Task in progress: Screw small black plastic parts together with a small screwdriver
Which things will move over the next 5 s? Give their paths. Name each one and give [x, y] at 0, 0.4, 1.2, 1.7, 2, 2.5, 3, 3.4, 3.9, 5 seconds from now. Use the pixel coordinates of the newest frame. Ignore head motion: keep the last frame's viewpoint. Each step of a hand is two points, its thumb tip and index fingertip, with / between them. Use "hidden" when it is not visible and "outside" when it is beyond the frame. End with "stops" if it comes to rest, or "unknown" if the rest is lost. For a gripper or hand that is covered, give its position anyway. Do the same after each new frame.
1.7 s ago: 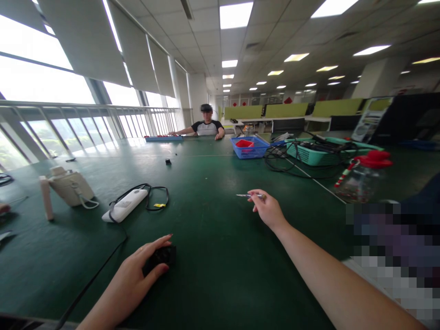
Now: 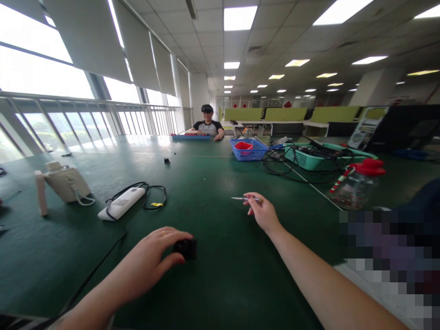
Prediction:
small silver screwdriver: [246, 198] [249, 203] [251, 197] [246, 198] [239, 210] [237, 212] [237, 214] [237, 213] [233, 220] [237, 215]
small black plastic parts: [184, 248] [223, 209] [227, 202] [223, 202] stops
left hand: [180, 252]/[192, 238] [225, 212]/[229, 206] [229, 207]/[230, 195] [227, 207]/[228, 199] stops
right hand: [248, 196]/[243, 197] [246, 196]/[246, 204] [255, 184]/[253, 193] [246, 190]/[244, 201] [232, 205]/[234, 212] [228, 210]/[231, 214] [227, 212]/[231, 215] [227, 212]/[231, 214] [224, 219]/[228, 220] [227, 213]/[230, 217]

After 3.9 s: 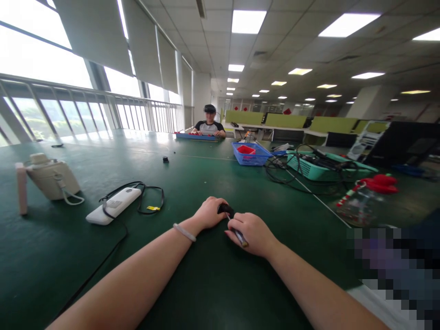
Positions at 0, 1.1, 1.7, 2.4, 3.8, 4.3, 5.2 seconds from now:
small silver screwdriver: [238, 233] [243, 228] [240, 230] [239, 232] [240, 225] [245, 215] [253, 210]
right hand: [228, 232]/[232, 233] [232, 225]/[235, 230] [232, 226]/[234, 230] [230, 230]/[233, 232] [232, 224]/[232, 225] [240, 212]/[239, 215] [248, 206]/[246, 213]

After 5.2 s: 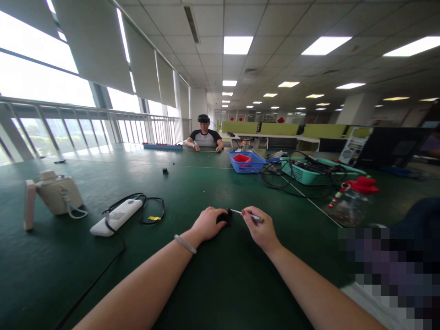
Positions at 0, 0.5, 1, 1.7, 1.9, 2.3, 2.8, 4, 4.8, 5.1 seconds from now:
small silver screwdriver: [248, 214] [250, 215] [248, 217] [245, 221] [243, 223] [241, 221] [244, 222] [250, 212] [242, 216] [242, 216]
left hand: [226, 223]/[228, 214] [228, 231]/[230, 219] [230, 233]/[231, 220] [230, 233]/[231, 218] [230, 234]/[231, 218] [230, 233]/[231, 220] [231, 232]/[232, 219] [221, 211]/[227, 204] [212, 216]/[217, 214] [218, 209]/[216, 213]
right hand: [243, 211]/[242, 218] [249, 206]/[246, 218] [243, 208]/[242, 220] [239, 215]/[240, 229] [236, 217]/[236, 228] [232, 219]/[234, 229] [236, 215]/[236, 225] [249, 206]/[245, 213] [238, 216]/[235, 214] [238, 216]/[235, 214]

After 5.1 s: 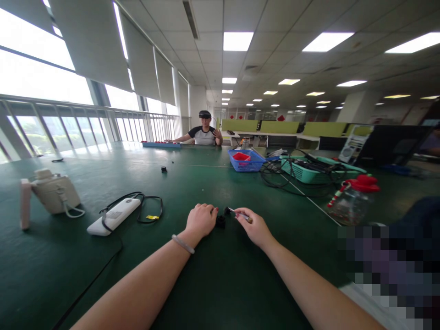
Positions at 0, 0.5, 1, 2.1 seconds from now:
small silver screwdriver: [241, 214] [241, 215] [242, 214] [253, 217]
left hand: [217, 208]/[215, 212] [228, 222]/[229, 208] [225, 219]/[229, 209] [228, 222]/[231, 216]
right hand: [237, 214]/[234, 213] [236, 216]/[233, 213] [238, 212]/[235, 213] [250, 205]/[249, 221]

